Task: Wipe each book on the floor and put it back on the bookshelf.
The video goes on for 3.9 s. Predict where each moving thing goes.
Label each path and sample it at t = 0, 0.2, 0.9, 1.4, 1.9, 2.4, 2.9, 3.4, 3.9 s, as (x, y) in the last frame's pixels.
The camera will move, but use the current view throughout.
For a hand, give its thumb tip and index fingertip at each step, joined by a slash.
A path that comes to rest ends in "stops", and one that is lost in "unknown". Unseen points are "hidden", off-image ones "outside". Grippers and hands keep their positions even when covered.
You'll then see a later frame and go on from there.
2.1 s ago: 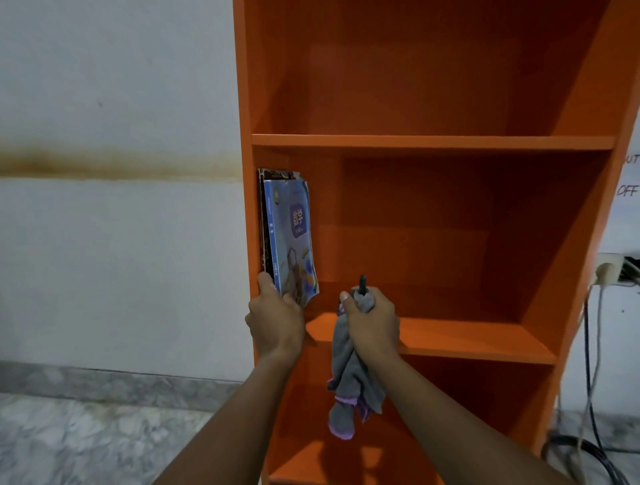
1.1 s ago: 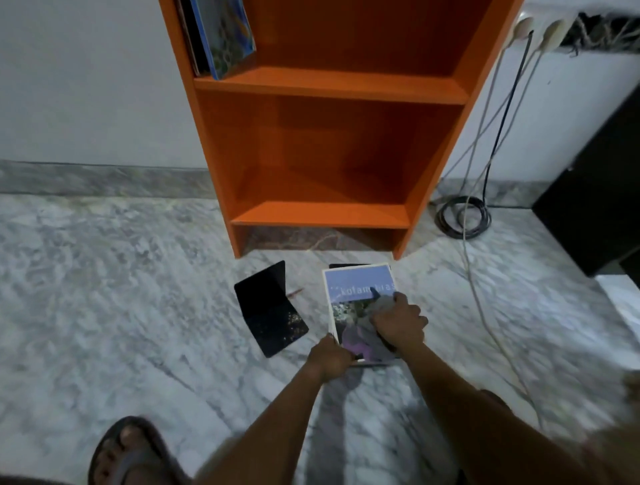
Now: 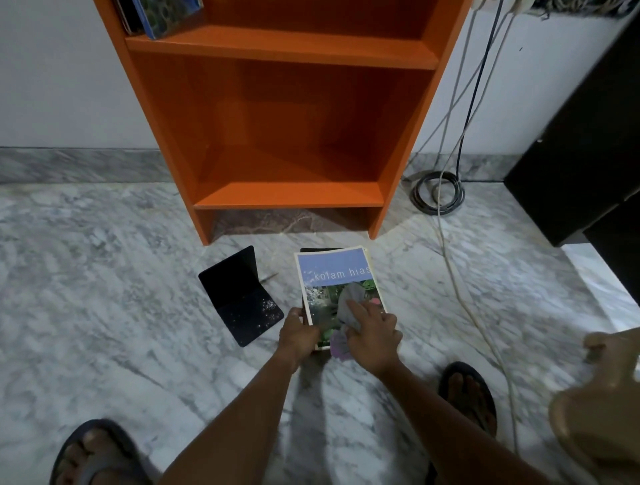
grey cloth with purple trim: (348, 312) (346, 313) (344, 318) (320, 273) (367, 283) (322, 268) (363, 267) (335, 264) (370, 267)
"kolam hias" garden book: (340, 296) (338, 296) (347, 294) (345, 315) (338, 325) (364, 318) (336, 283) (311, 231) (309, 201)
left hand: (322, 328)/(312, 317) (319, 323)/(310, 312) (320, 326)/(322, 303) (307, 330)/(323, 292) (290, 334)/(308, 290) (314, 326)/(337, 301) (304, 297)/(314, 250) (289, 260)/(287, 214) (268, 241)/(274, 196)
right hand: (350, 329)/(350, 299) (348, 328)/(347, 298) (348, 341)/(337, 308) (333, 281)/(314, 243) (386, 274)/(390, 262) (327, 251)/(320, 223) (359, 266)/(360, 251) (340, 257)/(339, 231) (339, 224)/(332, 229)

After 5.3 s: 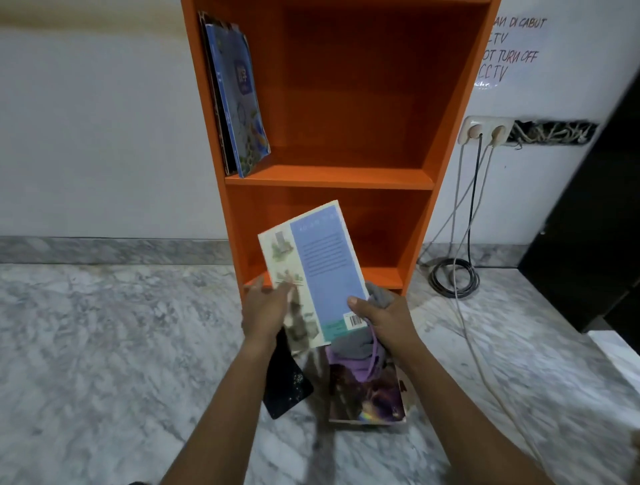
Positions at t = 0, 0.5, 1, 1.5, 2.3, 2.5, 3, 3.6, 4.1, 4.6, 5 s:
grey cloth with purple trim: (358, 345) (344, 277) (379, 321) (360, 206) (304, 211) (324, 252) (388, 383) (354, 365) (394, 330) (359, 309) (360, 344)
"kolam hias" garden book: (314, 277) (308, 272) (318, 264) (286, 160) (244, 109) (246, 116) stops
black "Cyber Law" book: (366, 388) (366, 388) (366, 388) (366, 388) (366, 388) (366, 388) (366, 388) (373, 357) (372, 365) (348, 370) (343, 309)
left hand: (292, 273)/(286, 273) (310, 267)/(325, 265) (299, 276)/(304, 273) (273, 197)/(275, 184) (242, 149)/(228, 154) (251, 190)/(246, 198) (356, 407)/(335, 413) (344, 395)/(352, 368) (340, 378)/(354, 338) (343, 367)/(361, 335) (324, 335)/(329, 299)
right hand: (349, 300)/(346, 286) (330, 290)/(332, 263) (369, 268)/(364, 264) (346, 172)/(349, 163) (293, 179)/(292, 174) (318, 218)/(318, 211) (376, 388)/(385, 385) (355, 390)/(351, 373) (394, 333)/(397, 325) (351, 314)/(343, 303) (362, 332)/(352, 322)

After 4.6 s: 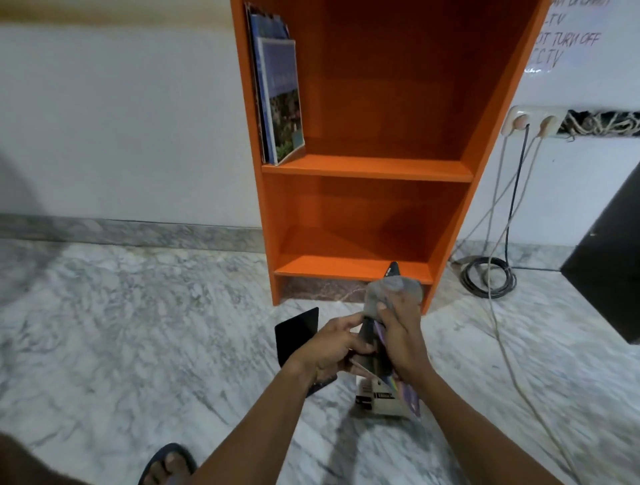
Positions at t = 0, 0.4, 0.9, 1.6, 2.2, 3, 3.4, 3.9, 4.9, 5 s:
grey cloth with purple trim: (388, 297) (388, 331) (419, 334) (383, 245) (394, 336) (356, 280) (402, 304) (392, 240) (328, 181) (333, 183)
black "Cyber Law" book: (382, 345) (371, 289) (386, 279) (378, 327) (339, 279) (330, 247) (352, 260) (344, 194) (285, 92) (284, 93)
left hand: (370, 352)/(389, 322) (353, 320)/(358, 286) (354, 304)/(359, 277) (361, 265)/(388, 272) (300, 239)/(331, 240) (334, 254)/(353, 256) (330, 235)/(355, 238) (328, 237)/(329, 214) (286, 140)/(274, 142) (287, 146)/(275, 147)
right hand: (380, 301)/(372, 291) (390, 319)/(381, 310) (398, 285)/(394, 277) (371, 265)/(371, 230) (388, 283)/(375, 292) (347, 286)/(345, 262) (388, 241)/(377, 252) (380, 176)/(381, 189) (317, 146)/(324, 147) (320, 146)/(328, 149)

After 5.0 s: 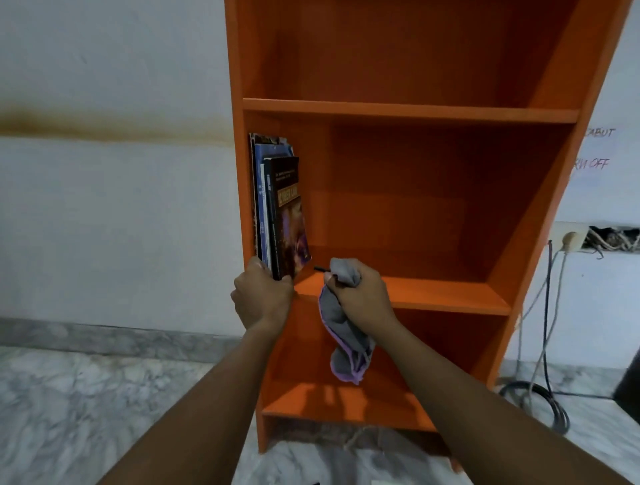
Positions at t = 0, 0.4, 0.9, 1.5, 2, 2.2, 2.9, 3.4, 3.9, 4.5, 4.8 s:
grey cloth with purple trim: (343, 325) outside outside outside outside outside outside outside outside outside outside
left hand: (287, 273)/(273, 274) (364, 469)/(361, 469) outside outside outside outside outside outside (352, 476)/(376, 459) (310, 464)/(337, 441) (328, 436)/(342, 430)
right hand: (327, 277)/(336, 283) (410, 433)/(428, 454) outside outside (466, 478)/(455, 449) outside outside outside/(423, 483) outside/(353, 469) outside outside

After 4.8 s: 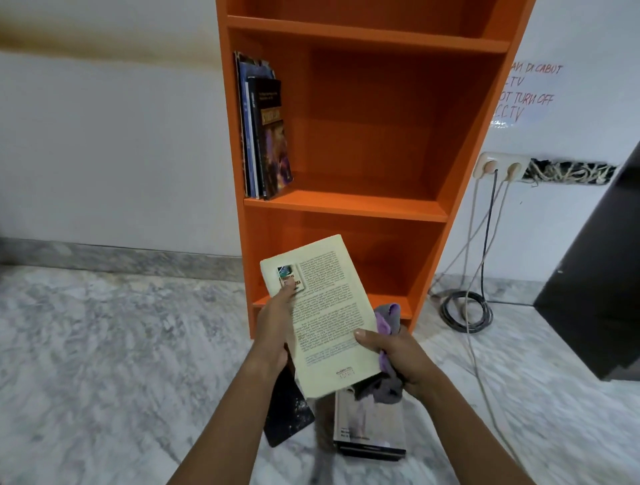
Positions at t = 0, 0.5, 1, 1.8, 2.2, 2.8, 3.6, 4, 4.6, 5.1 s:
grey cloth with purple trim: (386, 355) (325, 320) (380, 324) (362, 249) (331, 165) (314, 205) (375, 382) (373, 420) (358, 394) (397, 311)
cream "Kompilasi Hukum Telematika" book: (322, 315) (309, 297) (331, 316) (311, 219) (287, 125) (281, 133) (282, 144) stops
white "Allah" book: (369, 420) (369, 420) (369, 420) (369, 420) (369, 420) (369, 420) (369, 420) (369, 420) (398, 375) (402, 423)
left hand: (299, 282)/(310, 285) (317, 295)/(335, 288) (316, 288)/(334, 286) (298, 268)/(291, 240) (290, 167)/(277, 152) (284, 171)/(261, 170) (341, 395)/(334, 392) (358, 429)/(346, 435) (363, 426)/(371, 408) (352, 418)/(369, 374)
right hand: (350, 333)/(350, 323) (326, 362)/(313, 314) (353, 277)/(353, 286) (335, 205)/(342, 216) (321, 129)/(332, 134) (299, 178)/(307, 179) (375, 350)/(369, 367) (374, 425)/(386, 404) (362, 406)/(353, 386) (397, 308)/(399, 307)

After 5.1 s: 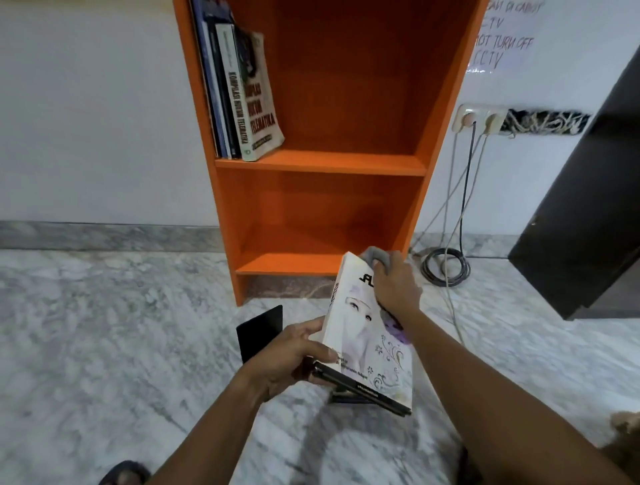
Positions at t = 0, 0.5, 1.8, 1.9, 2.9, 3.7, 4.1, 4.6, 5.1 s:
grey cloth with purple trim: (378, 265) (319, 292) (356, 256) (324, 264) (323, 279) (303, 276) (309, 247) (325, 289) (293, 269)
white "Allah" book: (368, 333) (364, 311) (304, 233) (274, 238) (275, 261) (255, 255) (299, 288) (264, 259) (249, 235)
left hand: (335, 363)/(351, 323) (331, 347)/(342, 323) (310, 254)/(302, 232) (308, 230)/(289, 232) (255, 236)/(278, 227) (234, 222)/(261, 218) (281, 248)/(299, 239) (215, 224)/(247, 216) (262, 214)/(282, 234)
right hand: (377, 262)/(380, 261) (313, 302)/(309, 299) (331, 270)/(336, 233) (307, 285)/(305, 263) (319, 245)/(318, 215) (309, 271)/(301, 232) (311, 225)/(307, 188) (313, 284)/(308, 280) (304, 288)/(296, 262)

